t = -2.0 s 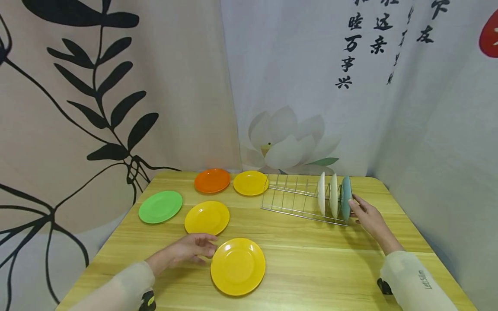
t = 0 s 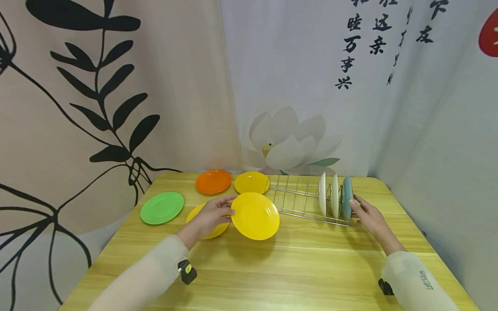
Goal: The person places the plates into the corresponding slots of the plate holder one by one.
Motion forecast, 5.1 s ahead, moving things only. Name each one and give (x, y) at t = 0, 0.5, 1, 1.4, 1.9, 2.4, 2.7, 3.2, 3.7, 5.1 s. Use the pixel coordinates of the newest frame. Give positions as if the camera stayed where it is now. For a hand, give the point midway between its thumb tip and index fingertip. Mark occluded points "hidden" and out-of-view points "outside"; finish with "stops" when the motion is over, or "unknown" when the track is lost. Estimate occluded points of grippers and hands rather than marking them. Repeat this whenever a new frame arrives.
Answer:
yellow plate: (255, 216) (273, 191) (292, 177) (298, 175) (309, 183) (311, 192) stops
left hand: (232, 203) (251, 180) (272, 167) (282, 163) (298, 168) (284, 166) (250, 168) (199, 192) (180, 215) (190, 215)

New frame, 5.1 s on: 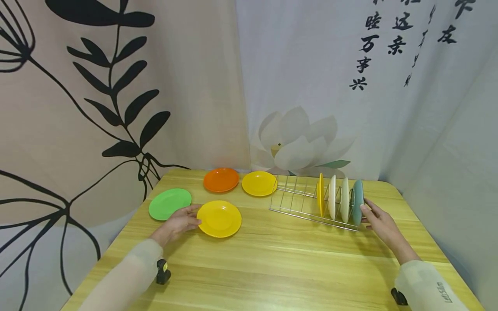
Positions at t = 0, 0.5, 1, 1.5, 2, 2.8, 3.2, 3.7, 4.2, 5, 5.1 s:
yellow plate: (219, 219) (220, 217) (232, 200) (256, 179) (283, 175) (305, 181) (309, 192) stops
left hand: (197, 213) (198, 209) (209, 193) (234, 173) (262, 167) (291, 167) (291, 166) (254, 159) (194, 166) (141, 201) (139, 205)

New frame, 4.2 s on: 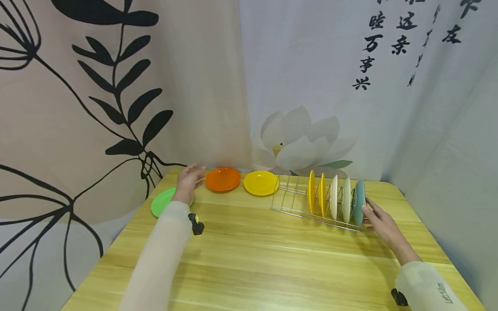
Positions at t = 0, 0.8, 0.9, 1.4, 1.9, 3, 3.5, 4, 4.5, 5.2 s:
green plate: (165, 202) (165, 202) (165, 202) (172, 202) (172, 203) (175, 201) (176, 201) (179, 199) (198, 185) (245, 173)
left hand: (197, 165) (144, 199) (142, 203) (144, 209) (147, 209) (156, 206) (156, 207) (158, 207) (175, 188) (223, 171)

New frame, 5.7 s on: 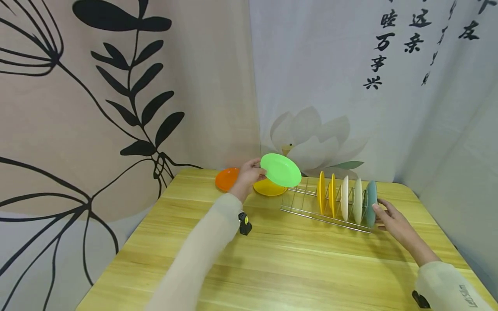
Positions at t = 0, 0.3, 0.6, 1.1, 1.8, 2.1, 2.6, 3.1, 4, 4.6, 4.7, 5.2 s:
green plate: (281, 170) (294, 174) (299, 177) (307, 179) (310, 190) stops
orange plate: (228, 180) (228, 180) (228, 180) (228, 180) (228, 180) (228, 180) (228, 180) (232, 175) (233, 175) (233, 179) (232, 179) (237, 170)
left hand: (261, 165) (273, 166) (280, 166) (293, 166) (264, 164) (239, 169) (217, 185) (218, 185) (220, 184) (216, 184) (215, 184) (218, 170)

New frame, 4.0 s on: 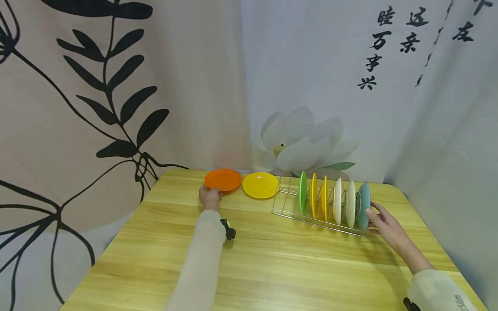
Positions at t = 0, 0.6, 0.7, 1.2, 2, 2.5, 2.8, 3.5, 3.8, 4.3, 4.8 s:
orange plate: (223, 180) (222, 183) (221, 183) (226, 174) (270, 166) (284, 172) (288, 175) (292, 191) stops
left hand: (208, 187) (204, 187) (203, 186) (206, 172) (249, 160) (269, 162) (278, 165) (255, 170) (239, 182) (240, 187) (242, 185)

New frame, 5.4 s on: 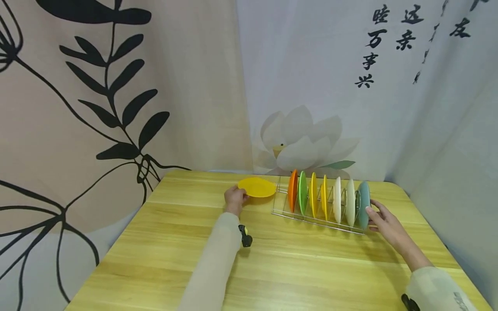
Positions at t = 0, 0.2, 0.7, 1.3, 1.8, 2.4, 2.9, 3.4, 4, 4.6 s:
yellow plate: (324, 197) (324, 197) (324, 197) (324, 197) (324, 197) (324, 197) (312, 198) (294, 192) (287, 189) (275, 183)
yellow plate: (314, 194) (314, 194) (314, 194) (314, 194) (314, 194) (314, 194) (301, 193) (286, 187) (281, 183) (274, 176)
green plate: (303, 192) (303, 192) (303, 192) (303, 192) (303, 192) (303, 192) (290, 189) (278, 182) (276, 179) (273, 168)
orange plate: (293, 190) (293, 190) (293, 190) (293, 190) (293, 190) (293, 190) (282, 185) (272, 177) (271, 174) (272, 163)
yellow plate: (257, 187) (251, 186) (251, 169) (264, 167) (276, 177) (280, 187) (272, 181) (265, 173) (267, 170) (272, 158)
wire plate rack: (319, 206) (319, 206) (319, 206) (319, 206) (319, 206) (317, 207) (307, 207) (294, 205) (290, 204) (276, 202)
left hand: (238, 188) (233, 182) (232, 167) (245, 163) (263, 167) (265, 174) (260, 184) (256, 190) (267, 207) (248, 209)
right hand: (364, 204) (364, 203) (364, 203) (364, 204) (364, 204) (360, 205) (347, 212) (331, 217) (322, 219) (291, 224)

